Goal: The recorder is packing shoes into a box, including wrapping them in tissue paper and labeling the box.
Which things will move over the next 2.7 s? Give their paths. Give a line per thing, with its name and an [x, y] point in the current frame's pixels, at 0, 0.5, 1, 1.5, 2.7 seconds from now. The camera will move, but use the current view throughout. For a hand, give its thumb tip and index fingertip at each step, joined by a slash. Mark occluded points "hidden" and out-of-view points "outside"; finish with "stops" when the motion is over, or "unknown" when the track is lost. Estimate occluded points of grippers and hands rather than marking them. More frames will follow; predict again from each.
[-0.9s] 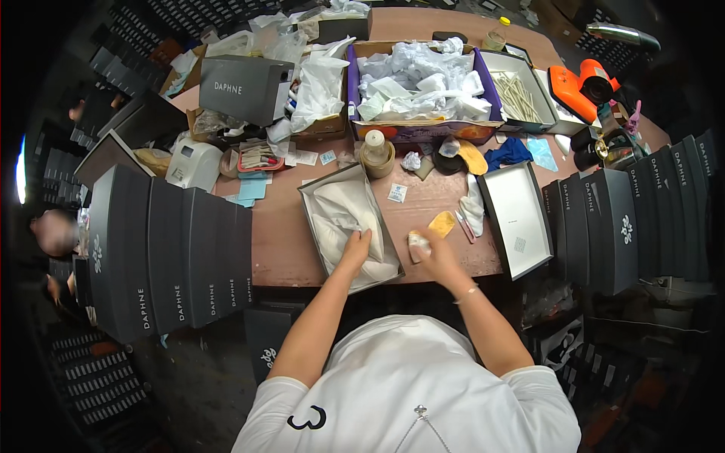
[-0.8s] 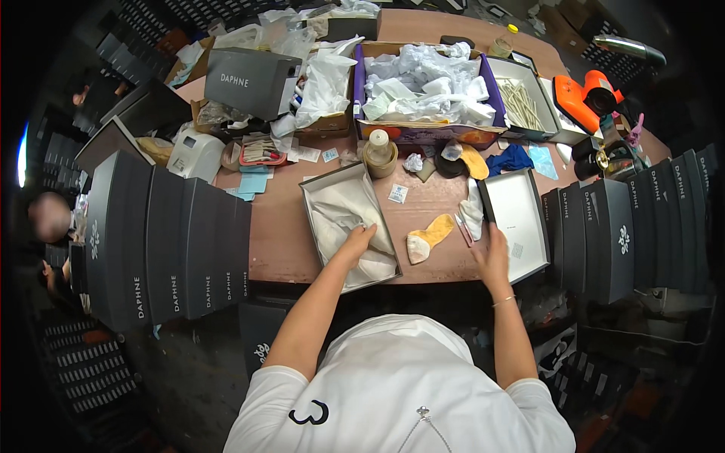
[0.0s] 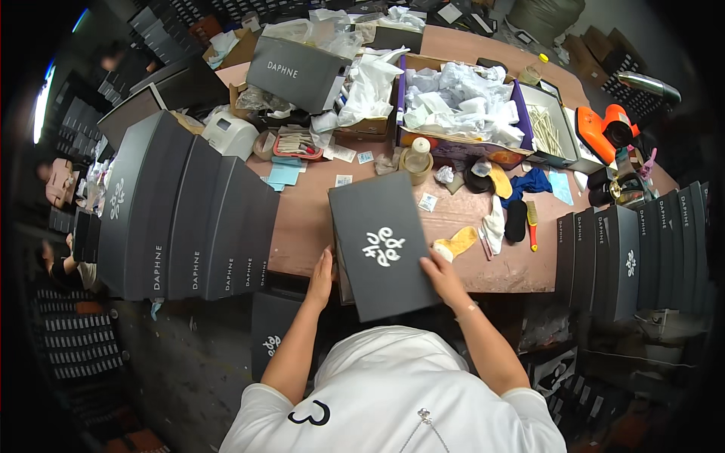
dark gray shoebox base: [343, 266] [355, 248] [520, 211] hidden hidden
dark gray shoebox lid with white logo: [382, 246] [368, 243] [514, 240] hidden hidden
left hand: [332, 254]/[329, 246] [326, 247]/[345, 251] [406, 272]/[444, 236] unknown
right hand: [424, 263]/[425, 253] [384, 270]/[400, 248] [515, 357]/[540, 280] [554, 371]/[563, 354] [537, 368]/[546, 357]

